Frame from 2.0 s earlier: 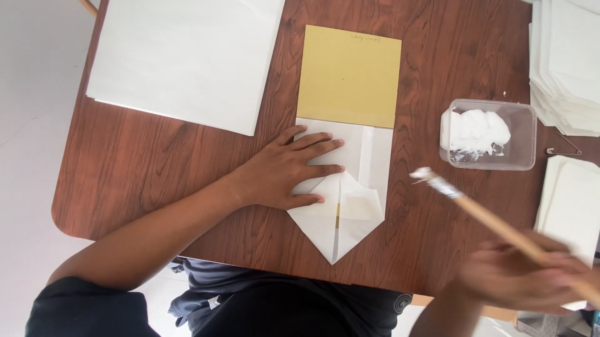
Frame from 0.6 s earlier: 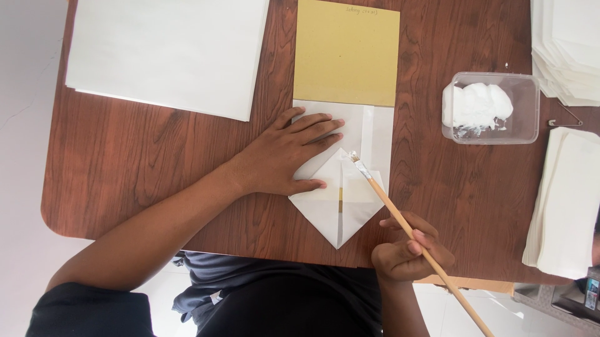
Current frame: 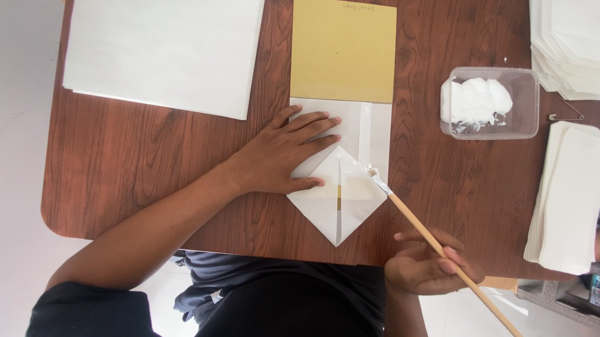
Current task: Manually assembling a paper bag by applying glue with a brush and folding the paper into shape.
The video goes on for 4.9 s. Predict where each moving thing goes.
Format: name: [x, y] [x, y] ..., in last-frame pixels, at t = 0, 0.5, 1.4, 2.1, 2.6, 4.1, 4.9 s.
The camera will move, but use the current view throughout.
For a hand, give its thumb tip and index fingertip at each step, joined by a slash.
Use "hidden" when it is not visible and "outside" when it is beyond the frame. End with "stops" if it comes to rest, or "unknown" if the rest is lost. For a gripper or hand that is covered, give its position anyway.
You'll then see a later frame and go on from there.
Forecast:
wooden glue brush: [444, 255] [456, 272] [444, 249] [418, 247] [421, 258] [576, 143] [560, 129]
left hand: [324, 183]/[337, 137] [324, 182]/[326, 164] [320, 181]/[325, 161] [321, 183]/[326, 157] [321, 183]/[325, 157] [323, 181]/[333, 149] [326, 178]/[325, 146]
right hand: [453, 265]/[450, 250] [467, 283]/[460, 268] [435, 240]/[433, 230] [403, 236]/[408, 226] [404, 243]/[408, 232] outside/[573, 145] [553, 118]/[540, 148]

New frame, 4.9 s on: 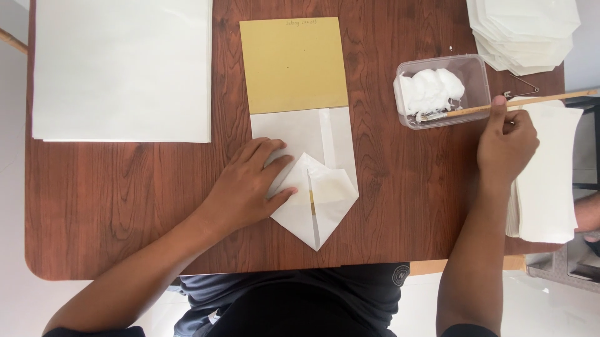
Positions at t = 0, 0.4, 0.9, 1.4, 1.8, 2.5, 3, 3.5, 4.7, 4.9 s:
wooden glue brush: [511, 105] [494, 107] [494, 107] [494, 107] [494, 107] [494, 107] [494, 107] [494, 107] hidden hidden
left hand: [293, 188]/[287, 158] [289, 185]/[291, 168] [293, 182]/[299, 175] [295, 183]/[297, 183] [298, 180]/[298, 181] [302, 190]/[298, 190] [293, 189]/[291, 183] [284, 181]/[283, 185] [292, 209]/[302, 196] [293, 208]/[299, 195]
right hand: [503, 96]/[498, 126] [365, 174]/[365, 165] [331, 179]/[324, 169] [331, 177]/[323, 176] [325, 175]/[319, 179] [325, 181]/[321, 184] [326, 190]/[323, 188] [324, 193]/[324, 190] [330, 199]/[315, 197] [331, 196]/[315, 195]

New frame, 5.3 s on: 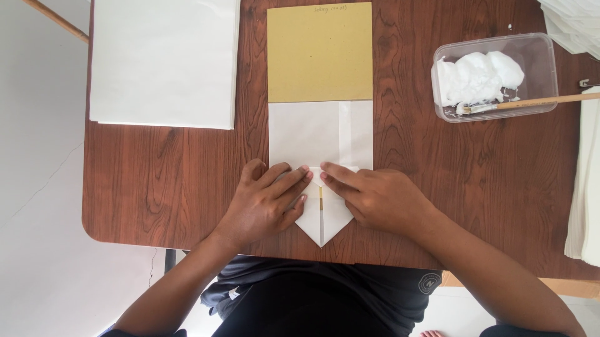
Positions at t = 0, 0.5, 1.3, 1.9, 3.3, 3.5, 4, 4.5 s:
wooden glue brush: hidden hidden outside [581, 103] outside [470, 284] [371, 305] [374, 309]
left hand: [304, 195]/[311, 180] [300, 194]/[306, 180] [320, 179]/[313, 175] [321, 184]/[328, 180] [317, 185]/[321, 172] [322, 190]/[321, 171] [328, 202]/[320, 167] [330, 203]/[318, 168]
right hand: [346, 190]/[329, 183] [352, 195]/[349, 188] outside outside/[583, 114] outside [494, 280]/[526, 306] [385, 330]/[396, 314] [386, 333]/[395, 317]

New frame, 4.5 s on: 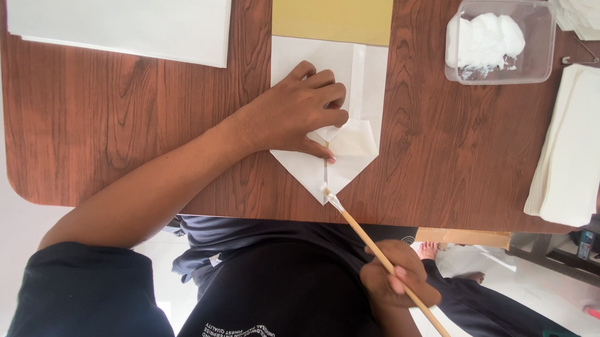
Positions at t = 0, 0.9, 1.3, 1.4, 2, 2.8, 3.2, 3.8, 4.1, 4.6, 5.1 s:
wooden glue brush: [390, 267] [402, 265] [408, 268] [408, 264] [404, 268] [557, 231] outside [564, 47] stops
left hand: [334, 164]/[326, 124] [335, 163]/[328, 124] [336, 164]/[328, 124] [335, 164]/[328, 123] [336, 162]/[329, 122] [334, 159]/[326, 125] [326, 154]/[334, 128] [342, 142]/[323, 125] [336, 127]/[326, 126] [329, 126]/[334, 127] [329, 128]/[334, 125]
right hand: [399, 288]/[405, 272] [417, 282]/[417, 269] [426, 280]/[423, 266] [423, 282]/[421, 267] [409, 269]/[409, 261] [516, 205]/[568, 225] outside [587, 31]/[562, 53] [429, 177]/[426, 188] [339, 197]/[341, 190] [347, 201]/[343, 196]

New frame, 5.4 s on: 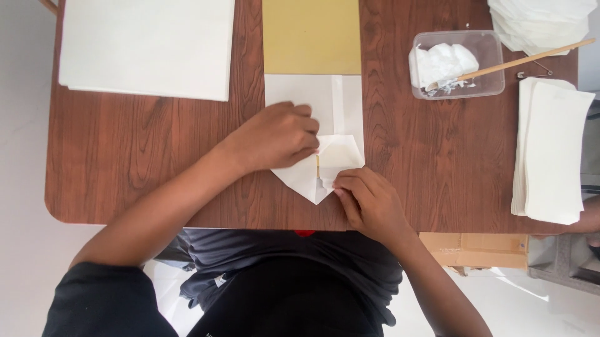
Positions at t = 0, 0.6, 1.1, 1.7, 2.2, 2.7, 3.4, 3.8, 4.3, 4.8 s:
left hand: [311, 151]/[307, 149] [303, 193]/[310, 181] [310, 197]/[311, 190] [311, 186]/[311, 183] [313, 173]/[312, 172] [312, 167]/[306, 168] [310, 167]/[314, 139] [309, 168]/[318, 161] [323, 229]/[321, 167] [312, 201]/[311, 175]
right hand: [337, 187]/[334, 187] [340, 185]/[341, 183] [341, 189]/[342, 192] [338, 178]/[337, 177] [335, 170]/[337, 172] [329, 163]/[338, 166] [333, 165]/[331, 136] [337, 165]/[330, 162] [320, 206]/[324, 170] [353, 174]/[369, 164]

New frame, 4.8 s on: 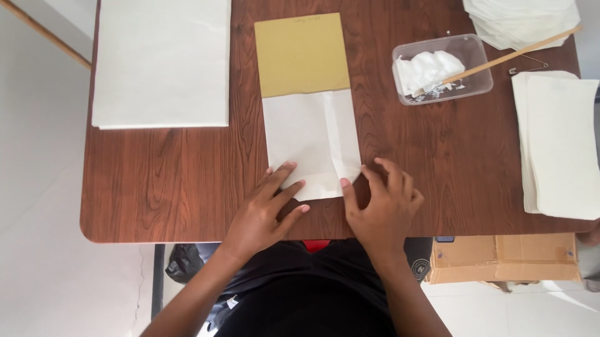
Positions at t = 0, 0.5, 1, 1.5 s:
yellow cardboard template: [303, 55] [307, 56] [305, 47] [265, 8]
left hand: [307, 208]/[305, 183] [302, 197]/[305, 188] [299, 196]/[293, 176] [238, 90]/[215, 61]
right hand: [346, 180]/[362, 170] [346, 177]/[363, 171] [342, 179]/[362, 159] [356, 194]/[361, 173]

